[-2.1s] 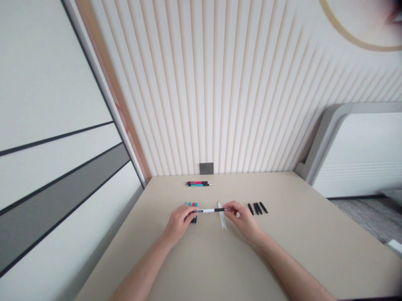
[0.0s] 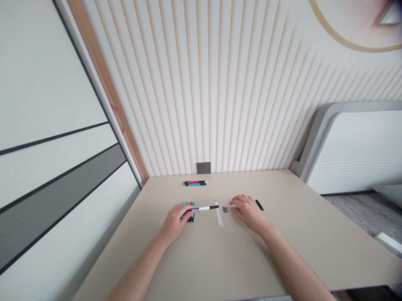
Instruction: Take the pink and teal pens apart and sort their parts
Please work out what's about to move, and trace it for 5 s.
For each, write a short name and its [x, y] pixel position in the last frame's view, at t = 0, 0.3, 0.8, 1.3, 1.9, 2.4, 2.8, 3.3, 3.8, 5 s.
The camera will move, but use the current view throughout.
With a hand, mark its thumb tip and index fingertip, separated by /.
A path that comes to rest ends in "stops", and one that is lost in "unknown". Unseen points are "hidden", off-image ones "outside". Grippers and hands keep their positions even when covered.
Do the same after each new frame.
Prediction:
white pen barrel with black clip: [201, 209] [203, 212] [204, 215] stops
black pen grip: [214, 207] [216, 212] [217, 214] [218, 214] [217, 219] [217, 215] [218, 219] [219, 220] [219, 215] [217, 216]
left hand: [193, 212]/[196, 210] [194, 214]/[196, 211] [195, 218]/[197, 216] [195, 218]/[196, 218] [195, 220]/[197, 218] [195, 219]/[198, 215] stops
right hand: [233, 207]/[229, 207] [222, 211]/[219, 216] [221, 213]/[223, 223] [223, 213]/[224, 223] [219, 216]/[221, 229] [220, 215]/[219, 220] [221, 213]/[221, 230] [220, 215]/[222, 231] [223, 213]/[227, 226] [220, 219]/[217, 216]

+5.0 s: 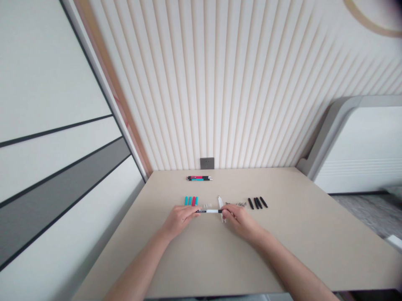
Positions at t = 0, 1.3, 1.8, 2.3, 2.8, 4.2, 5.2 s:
white pen barrel with black clip: [209, 212] [207, 211] [205, 204] [203, 204] [204, 214] [205, 210] [177, 195]
black pen grip: [220, 212] [226, 211] [236, 207] [222, 228] stops
white ink refill: hidden hidden [221, 202] [210, 232] stops
small white pen plunger: hidden hidden hidden hidden hidden [217, 213] [223, 206]
left hand: [199, 215]/[203, 210] [199, 215]/[202, 211] [195, 209]/[198, 206] [194, 209]/[197, 205] [199, 217]/[200, 216] [195, 208]/[198, 208] [175, 201]/[177, 197]
right hand: [224, 214]/[220, 211] [223, 215]/[219, 212] [229, 206]/[227, 210] [219, 231]/[217, 232] [219, 220]/[213, 213] [220, 216]/[218, 219] [226, 208]/[224, 209]

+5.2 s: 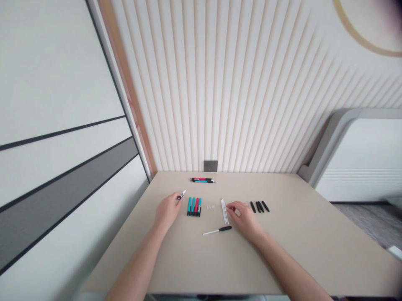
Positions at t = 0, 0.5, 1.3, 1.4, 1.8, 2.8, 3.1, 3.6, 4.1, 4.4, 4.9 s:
white pen barrel with black clip: [182, 195] [181, 199] [183, 203] [183, 204] [185, 205] [188, 204] [191, 202] stops
black pen grip: [225, 228] [225, 228] [225, 228] [225, 228] [222, 230] [226, 228] [223, 223] [224, 223] [234, 211] [238, 207] [239, 206]
white ink refill: [212, 232] [212, 232] [212, 232] [212, 232] [212, 233] [210, 227] [209, 222] [210, 219] [211, 208] [212, 208] [224, 205]
small white pen plunger: [227, 207] [217, 204] [215, 207] [216, 207] [216, 207] [216, 207] [216, 207] [216, 207] hidden hidden hidden
left hand: [180, 200]/[182, 197] [179, 206]/[183, 199] [182, 213]/[186, 205] [182, 214]/[186, 206] [183, 216]/[186, 209] [186, 211]/[188, 205] [199, 212]/[202, 211] [203, 218]/[206, 219] [199, 211]/[202, 212] [204, 214]/[207, 214] [221, 216]/[222, 219]
right hand: [229, 209]/[227, 210] [221, 206]/[217, 207] [219, 207]/[214, 203] [219, 207]/[214, 203] [221, 224]/[221, 225] [220, 227]/[218, 231] [219, 223]/[216, 226] [219, 221]/[216, 223] [230, 210]/[226, 211] [234, 204]/[231, 207] [235, 203]/[232, 205]

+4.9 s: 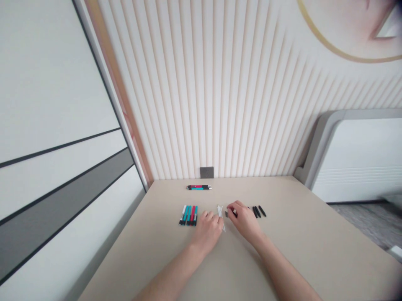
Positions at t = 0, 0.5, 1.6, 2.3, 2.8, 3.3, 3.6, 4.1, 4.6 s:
black pen grip: [234, 212] [234, 214] [230, 221] stops
left hand: [218, 224]/[219, 227] [220, 229]/[220, 233] [225, 231]/[223, 228] [225, 230]/[225, 227] [225, 230]/[225, 229] stops
right hand: [231, 209]/[228, 212] [230, 211]/[226, 213] [225, 219]/[223, 223] [227, 216]/[225, 218] stops

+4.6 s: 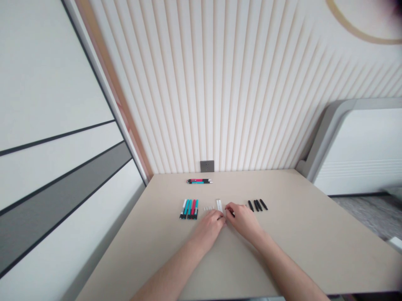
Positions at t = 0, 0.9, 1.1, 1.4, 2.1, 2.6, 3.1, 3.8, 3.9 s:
black pen grip: [232, 212] [226, 211] [222, 211] [216, 206] [215, 205] [215, 205] [215, 209] [217, 207] [218, 207]
left hand: [224, 223]/[226, 225] [226, 220]/[227, 215] [223, 216]/[223, 217] [217, 211]/[218, 210] [215, 210]/[217, 209] [215, 211]/[217, 209] [215, 212]/[218, 208] [213, 208]/[217, 202] [214, 209]/[218, 202]
right hand: [229, 210]/[227, 212] [227, 201]/[225, 202] [222, 204]/[221, 205] [229, 198]/[227, 199] [233, 204]/[230, 204] [232, 205]/[230, 208] [221, 211]/[218, 212] stops

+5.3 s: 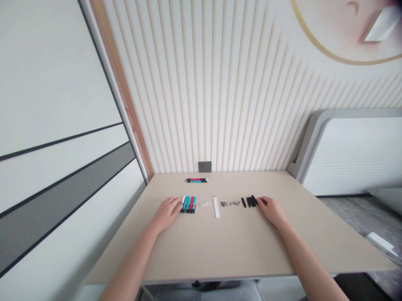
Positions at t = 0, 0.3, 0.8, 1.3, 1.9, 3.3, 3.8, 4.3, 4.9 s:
teal pen with black grip: [197, 181] [197, 181] [197, 181] [197, 182] [205, 194] [207, 201] stops
left hand: [181, 205]/[185, 200] [179, 204]/[183, 200] [191, 182]/[195, 181] [191, 184]/[194, 184] [193, 195]/[197, 194] [196, 202]/[198, 208] [196, 201]/[198, 206] [196, 201]/[196, 210] [195, 200]/[194, 213]
right hand: [259, 200]/[257, 202] [260, 200]/[257, 200] [260, 197]/[258, 203] [261, 195]/[261, 204] [227, 197]/[223, 195] [223, 201]/[221, 201] [223, 201]/[222, 202] [225, 198]/[222, 198] [226, 199]/[224, 199]

